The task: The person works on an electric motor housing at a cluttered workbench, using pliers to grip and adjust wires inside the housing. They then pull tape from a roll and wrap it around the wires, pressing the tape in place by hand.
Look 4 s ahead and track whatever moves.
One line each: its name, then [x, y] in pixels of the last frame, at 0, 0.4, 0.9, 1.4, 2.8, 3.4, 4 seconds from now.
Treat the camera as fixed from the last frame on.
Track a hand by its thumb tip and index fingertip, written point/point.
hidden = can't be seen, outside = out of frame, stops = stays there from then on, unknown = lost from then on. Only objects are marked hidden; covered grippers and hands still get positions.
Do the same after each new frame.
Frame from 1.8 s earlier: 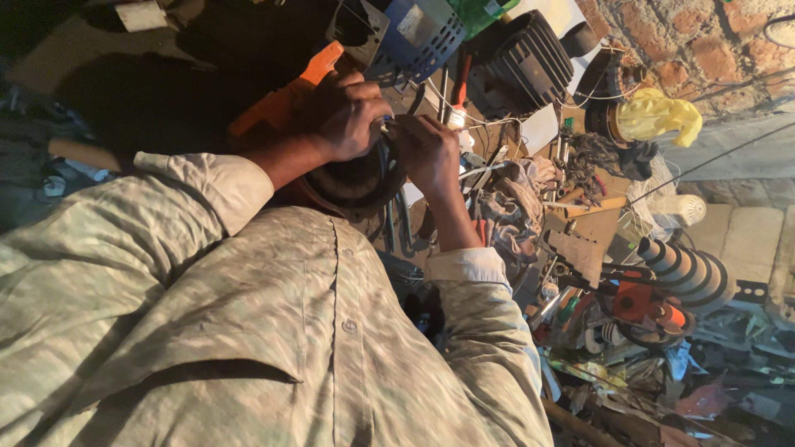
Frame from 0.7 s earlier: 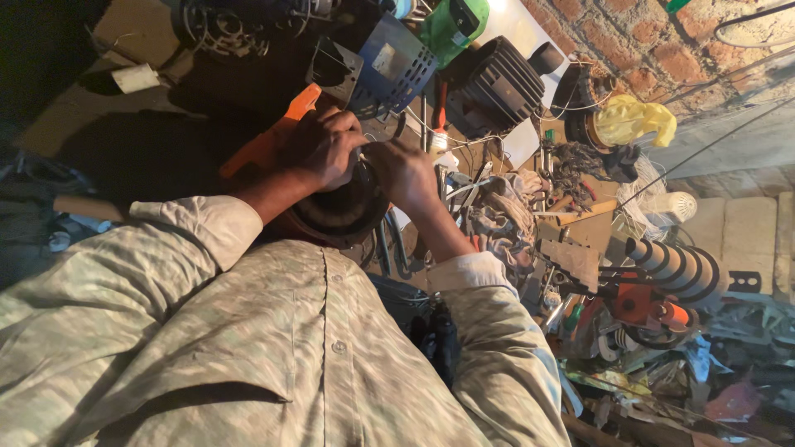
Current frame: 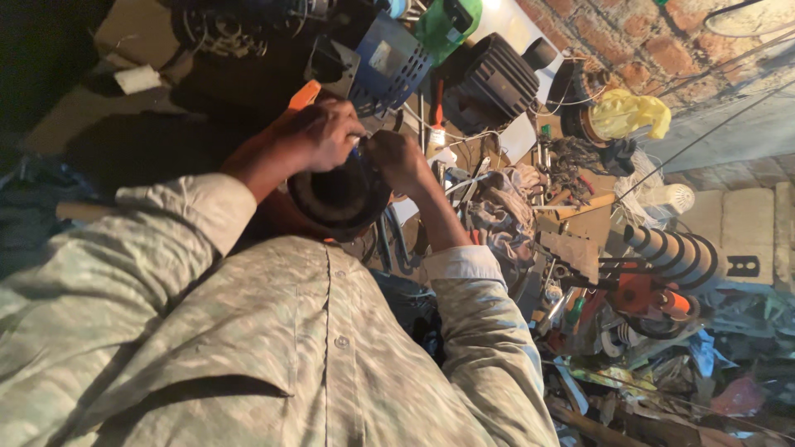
bundle of sleeved motor wires: [361, 142] [363, 144] [361, 146] [361, 142] [363, 149] [356, 144] [342, 142]
left hand: [363, 135]/[366, 131] [361, 144]/[367, 137] [365, 143]/[366, 134] [362, 138]/[365, 130] [362, 146]/[361, 138] [354, 142]/[355, 136] [315, 133]/[322, 122]
right hand: [366, 138]/[370, 146] [361, 162]/[365, 153] [366, 165]/[366, 151] [357, 124]/[358, 144] [377, 162]/[382, 149] [355, 154]/[358, 144] [364, 155]/[380, 134]

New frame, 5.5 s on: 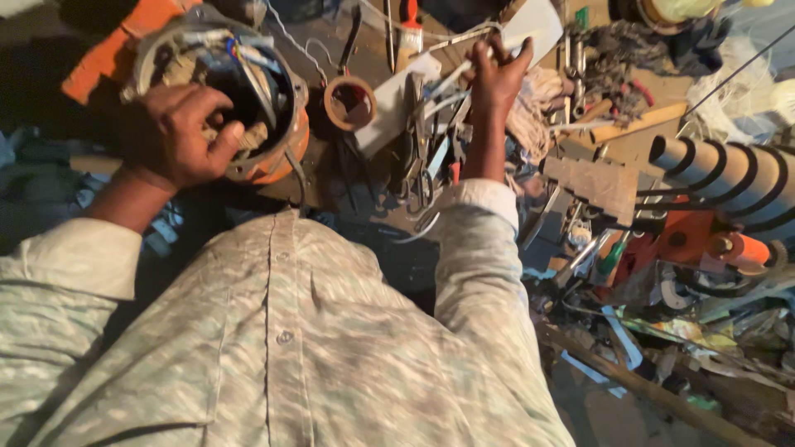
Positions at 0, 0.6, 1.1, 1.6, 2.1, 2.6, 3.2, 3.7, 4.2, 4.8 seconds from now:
white tape roll with red core: [349, 103] [356, 101] [315, 122] [284, 162] [265, 150] [272, 150] [256, 138] [245, 141] [246, 128] [252, 127]
left hand: [240, 125]/[225, 115] [252, 128]/[241, 114] [287, 165]/[284, 145] [273, 207]/[286, 181] [268, 196]/[272, 175] [263, 211]/[264, 157] [258, 188]/[256, 169] [261, 189]/[259, 169] [257, 191]/[256, 162] [254, 177]/[253, 158]
right hand: [479, 33]/[524, 16] [360, 113]/[357, 103] [329, 176]/[329, 166] [311, 200]/[310, 173] [283, 212]/[294, 185] [287, 202]/[288, 184] [273, 200]/[279, 184] [287, 187]/[292, 170] [275, 192]/[281, 179] [275, 191]/[279, 166]

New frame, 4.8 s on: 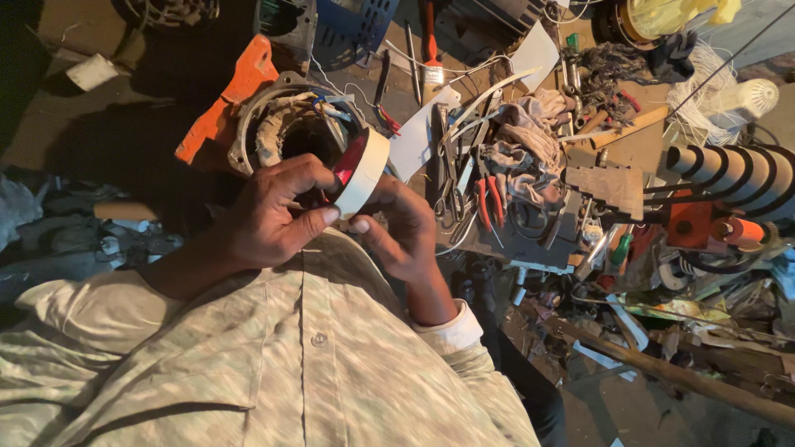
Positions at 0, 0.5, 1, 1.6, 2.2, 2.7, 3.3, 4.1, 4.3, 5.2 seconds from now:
white tape roll with red core: [358, 173] [351, 172] [348, 175] [350, 177] [349, 185] [351, 175] [283, 137] [317, 155] [318, 160] [304, 163]
left hand: [336, 212]/[333, 195] [331, 209]/[334, 187] [340, 217]/[342, 196] [342, 222]/[347, 200] [337, 220]/[342, 197] [334, 202]/[345, 174] [246, 114]/[247, 96] [278, 116]/[305, 106] [274, 127]/[310, 113] [268, 127]/[289, 117]
right hand: [355, 222]/[356, 199] [379, 200]/[383, 181] [381, 195]/[382, 186] [382, 188]/[394, 189] [380, 201]/[387, 187] [396, 184]/[404, 182] [398, 173]/[385, 167] [391, 200]/[385, 143] [352, 213]/[365, 142] [330, 199]/[344, 162]

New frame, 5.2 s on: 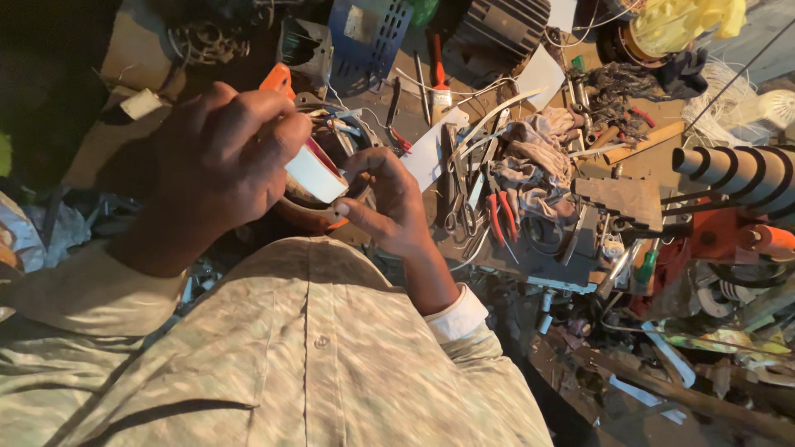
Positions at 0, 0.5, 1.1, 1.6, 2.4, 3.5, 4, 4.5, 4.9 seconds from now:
white tape roll with red core: [313, 169] [302, 166] [311, 167] [298, 142] [282, 143] [288, 164] [311, 52] [366, 61] [405, 68]
left hand: [280, 135]/[297, 122] [276, 114]/[287, 109] [292, 135]/[304, 115] [290, 119]/[286, 94] [293, 138]/[306, 149] [301, 143]/[303, 147] [326, 51]/[309, 59] unknown
right hand: [338, 205]/[352, 171] [336, 200]/[352, 179] [345, 203]/[332, 184] [342, 185]/[341, 193] [336, 202]/[342, 205] [325, 203]/[326, 187] [310, 179]/[319, 174] [396, 209]/[405, 224] [400, 207]/[403, 223]

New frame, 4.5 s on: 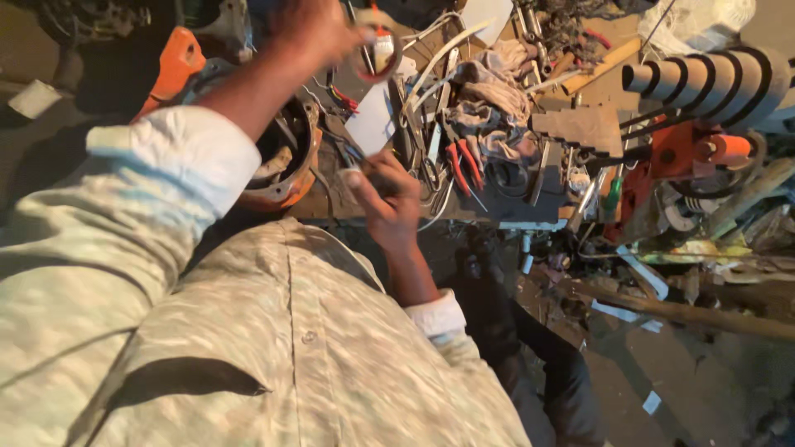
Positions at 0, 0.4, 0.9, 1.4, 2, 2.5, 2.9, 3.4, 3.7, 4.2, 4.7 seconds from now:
white tape roll with red core: [289, 14] [335, 17] stops
short strip of white tape: [352, 178] [352, 171] [316, 187] [305, 171] [306, 166] [298, 158] [297, 158] [302, 165] [335, 126] [311, 83] [299, 76]
bundle of sleeved motor wires: [261, 89] [261, 89] [261, 89] [261, 89] [261, 89] [261, 89] [261, 89] [261, 89] [261, 89] [287, 85] [288, 79]
right hand: [349, 176]/[362, 189] [354, 172]/[361, 189] [316, 182]/[317, 170] [312, 199]/[326, 189] [317, 186]/[315, 169] [319, 178]/[322, 187] [315, 179]/[321, 154] [302, 185]/[307, 169] [332, 138]/[332, 133] [310, 82]/[316, 81] [296, 82]/[305, 73]

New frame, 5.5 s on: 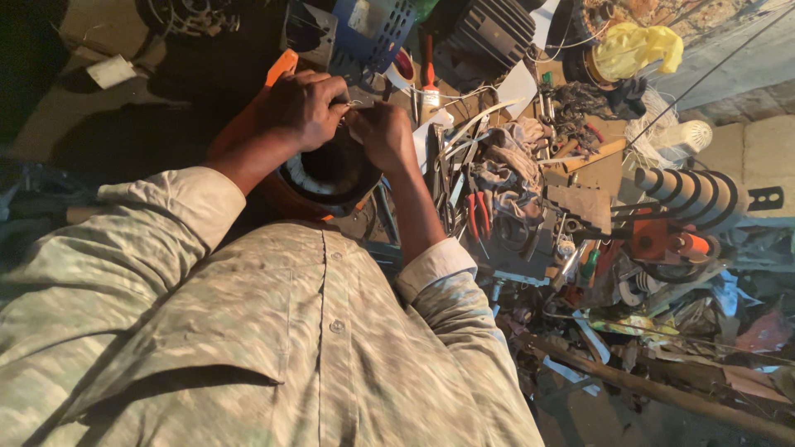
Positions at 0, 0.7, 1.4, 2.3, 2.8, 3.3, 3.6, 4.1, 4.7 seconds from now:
short strip of white tape: [354, 107] [345, 124] [341, 115] [349, 94] [353, 107] [351, 103] [354, 99] [354, 102] [351, 110]
left hand: [347, 108]/[340, 102] [349, 115]/[346, 104] [344, 117]/[340, 107] [349, 91]/[339, 81] [341, 109]/[338, 99] [345, 106]/[339, 99] [348, 105]/[340, 102] [342, 106]/[344, 96] [339, 105]/[340, 103]
right hand: [345, 108]/[354, 116] [348, 103]/[349, 114] [350, 97]/[347, 101] [343, 89]/[343, 89] [353, 106]/[360, 81] [338, 109]/[343, 105] [347, 104]/[350, 105] [347, 100]/[342, 104] [363, 89]/[358, 92]

